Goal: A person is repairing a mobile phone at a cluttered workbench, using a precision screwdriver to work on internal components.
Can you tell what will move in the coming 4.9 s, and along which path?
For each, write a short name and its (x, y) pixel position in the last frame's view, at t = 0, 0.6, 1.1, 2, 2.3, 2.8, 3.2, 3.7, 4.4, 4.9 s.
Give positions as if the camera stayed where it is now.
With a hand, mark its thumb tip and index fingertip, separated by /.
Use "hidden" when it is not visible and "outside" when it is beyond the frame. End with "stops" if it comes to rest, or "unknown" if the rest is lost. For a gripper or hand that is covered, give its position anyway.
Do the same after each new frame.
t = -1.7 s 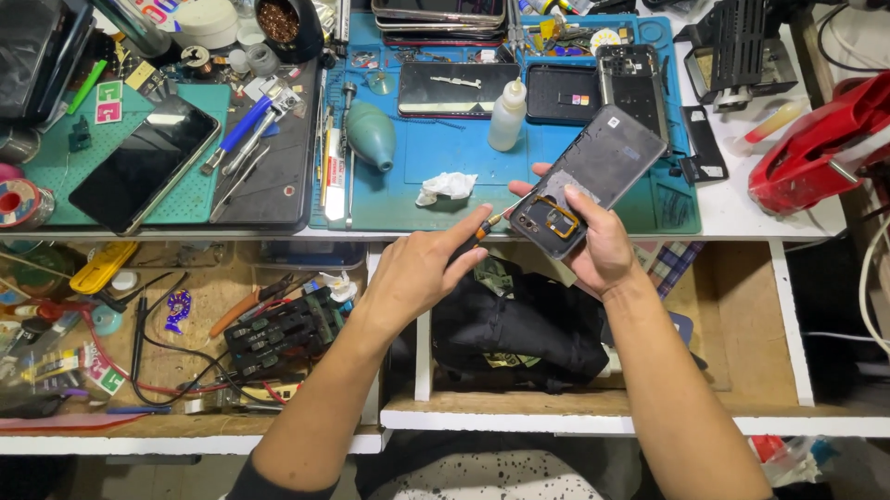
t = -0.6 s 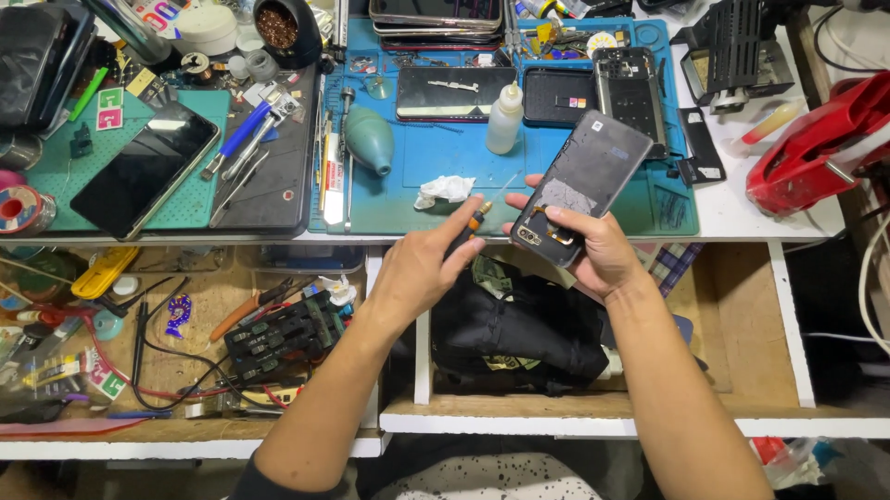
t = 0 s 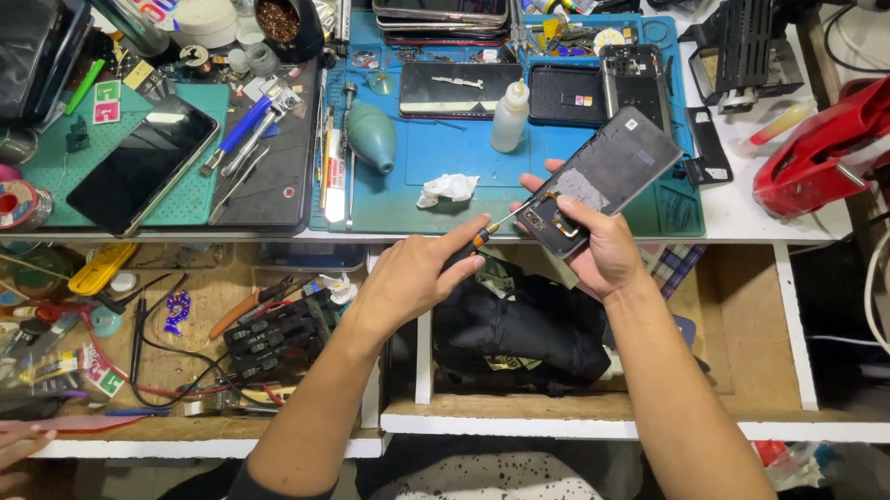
dark grey phone back cover: (598, 182) (596, 183) (582, 188) (584, 186) (579, 186) (578, 189) (574, 192) (576, 191) (578, 188) (564, 193)
left hand: (476, 264)/(488, 219) (470, 250)/(478, 202) (481, 254)/(493, 207) (485, 254)/(494, 206) (488, 251)/(495, 205) (488, 253)/(493, 204) (488, 251)/(491, 203) (484, 247)/(487, 198) (480, 252)/(491, 205) (485, 246)/(490, 196)
right hand: (557, 200)/(548, 163) (554, 202)/(543, 165) (542, 216)/(524, 179) (543, 209)/(531, 172) (539, 211)/(526, 173) (540, 212)/(527, 175) (537, 211)/(522, 173) (539, 213)/(524, 173) (537, 215)/(524, 175) (523, 220)/(511, 183)

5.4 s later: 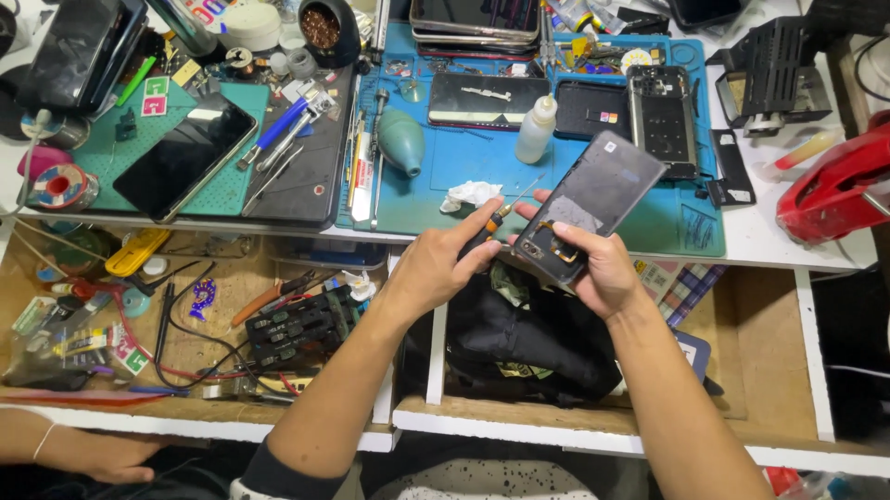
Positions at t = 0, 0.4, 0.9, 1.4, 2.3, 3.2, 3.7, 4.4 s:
left hand: (496, 246)/(502, 197) (493, 263)/(507, 218) (502, 255)/(512, 209) (498, 259)/(510, 214) (492, 258)/(504, 211) (496, 257)/(508, 212) (494, 252)/(502, 206) (501, 260)/(513, 217)
right hand: (551, 229)/(537, 192) (564, 224)/(551, 186) (552, 227)/(537, 189) (556, 224)/(546, 186) (561, 223)/(552, 186) (553, 222)/(541, 184) (553, 227)/(553, 178) (548, 229)/(541, 184)

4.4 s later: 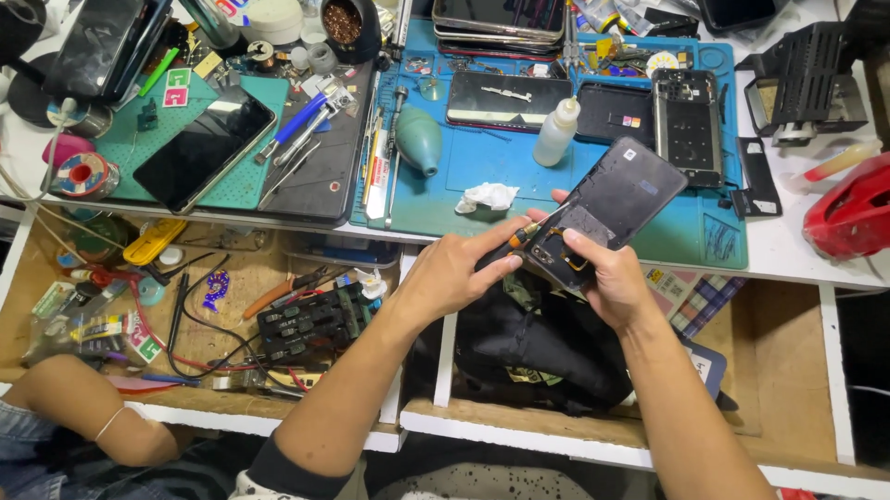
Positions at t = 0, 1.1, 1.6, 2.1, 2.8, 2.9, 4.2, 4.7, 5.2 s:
dark grey phone back cover: (605, 211) (603, 214) (601, 213) (595, 218) (595, 218) (595, 219) (589, 221) (590, 222) (582, 224)
orange and black electric precision screwdriver: (503, 250) (503, 247) (503, 245) (489, 233) (504, 244) (504, 245) (503, 243) (492, 232) (498, 239)
left hand: (515, 264)/(529, 220) (514, 262)/(526, 219) (517, 258)/(530, 214) (509, 245)/(517, 199) (513, 256)/(525, 209) (514, 256)/(526, 209) (517, 256)/(527, 209) (509, 246)/(514, 198) (518, 248)/(525, 202)
right hand: (563, 234)/(558, 188) (560, 239)/(552, 194) (560, 238)/(554, 194) (553, 245)/(543, 198) (552, 240)/(549, 196) (552, 239)/(547, 195) (543, 236)/(541, 207) (551, 247)/(540, 201) (540, 251)/(538, 232)

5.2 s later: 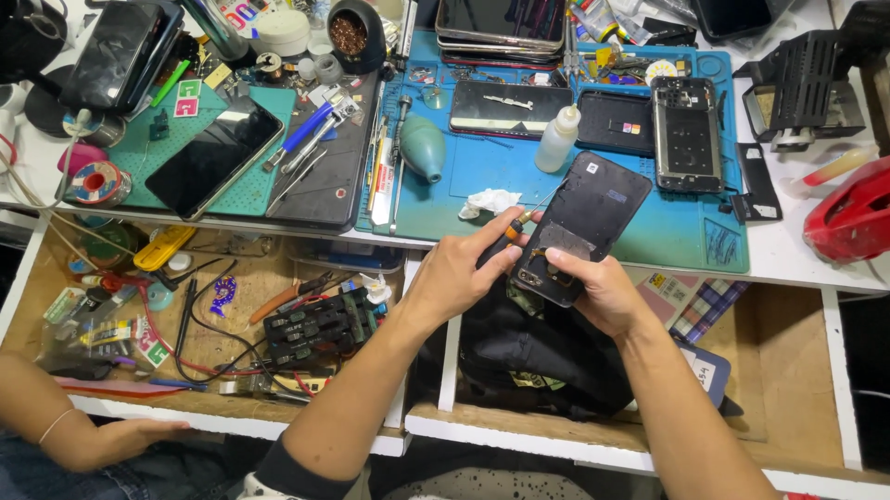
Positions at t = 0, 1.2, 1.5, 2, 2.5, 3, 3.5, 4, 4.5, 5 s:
dark grey phone back cover: (583, 228) (604, 219) (606, 218) (600, 214) (598, 247) (600, 248) (600, 243) (602, 241) (601, 243) (596, 244)
orange and black electric precision screwdriver: (501, 243) (478, 243) (479, 242) (486, 241) (503, 254) (518, 260) (517, 259) (515, 257) (506, 242) (517, 252)
left hand: (520, 251)/(527, 206) (511, 246)/(502, 196) (510, 246)/(505, 194) (517, 254)/(514, 201) (516, 256)/(529, 220) (526, 265)/(541, 228) (526, 264)/(542, 232) (523, 263)/(537, 229) (520, 249)/(530, 209) (523, 258)/(538, 219)
right hand: (542, 254)/(540, 235) (590, 227)/(553, 197) (594, 225)/(558, 193) (602, 240)/(561, 185) (610, 247)/(598, 180) (608, 244)/(594, 181) (608, 241)/(592, 178) (611, 240)/(599, 175) (612, 239)/(598, 175) (605, 242)/(585, 179)

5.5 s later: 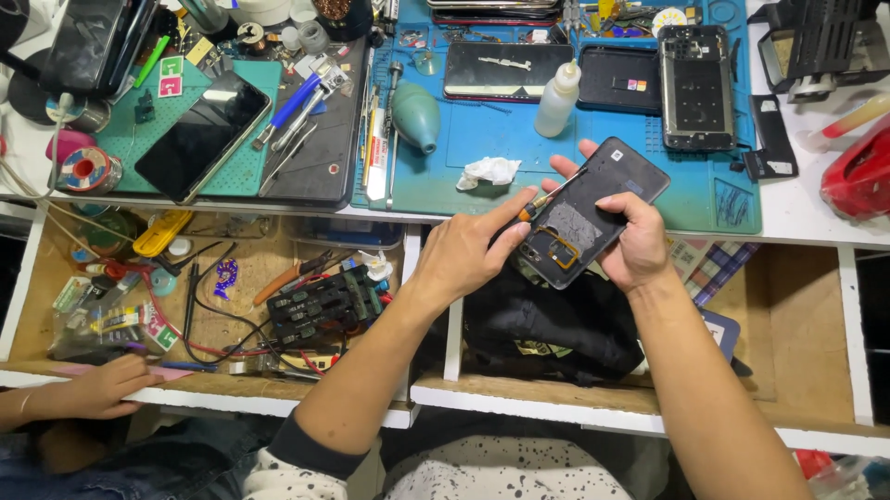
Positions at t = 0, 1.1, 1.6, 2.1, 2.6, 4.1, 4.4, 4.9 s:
dark grey phone back cover: (594, 211) (592, 213) (593, 212) (596, 212) (597, 212) (584, 219) (583, 220) (578, 225)
right hand: (601, 206)/(583, 144) (596, 210)/(578, 146) (600, 207)/(582, 146) (601, 206)/(583, 146) (604, 206)/(585, 144) (597, 207)/(572, 152) (592, 211)/(568, 154) (585, 217)/(561, 159)

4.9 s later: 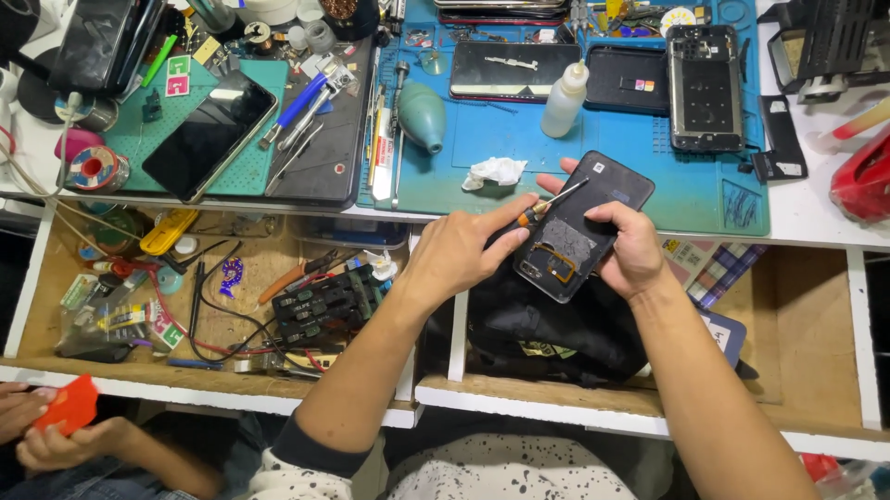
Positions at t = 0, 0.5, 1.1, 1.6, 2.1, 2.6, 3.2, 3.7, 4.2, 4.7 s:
orange and black electric precision screwdriver: (512, 228) (508, 223) (508, 221) (512, 217) (512, 218) (506, 215) (513, 217) (516, 218) (489, 207) (500, 210)
left hand: (522, 234)/(535, 198) (518, 232)/(532, 193) (520, 228)/(532, 187) (520, 225)/(531, 185) (519, 225)/(530, 185) (521, 224)/(531, 184) (522, 225)/(533, 187) (526, 227)/(538, 189) (501, 215)/(512, 176) (511, 218)/(521, 180)

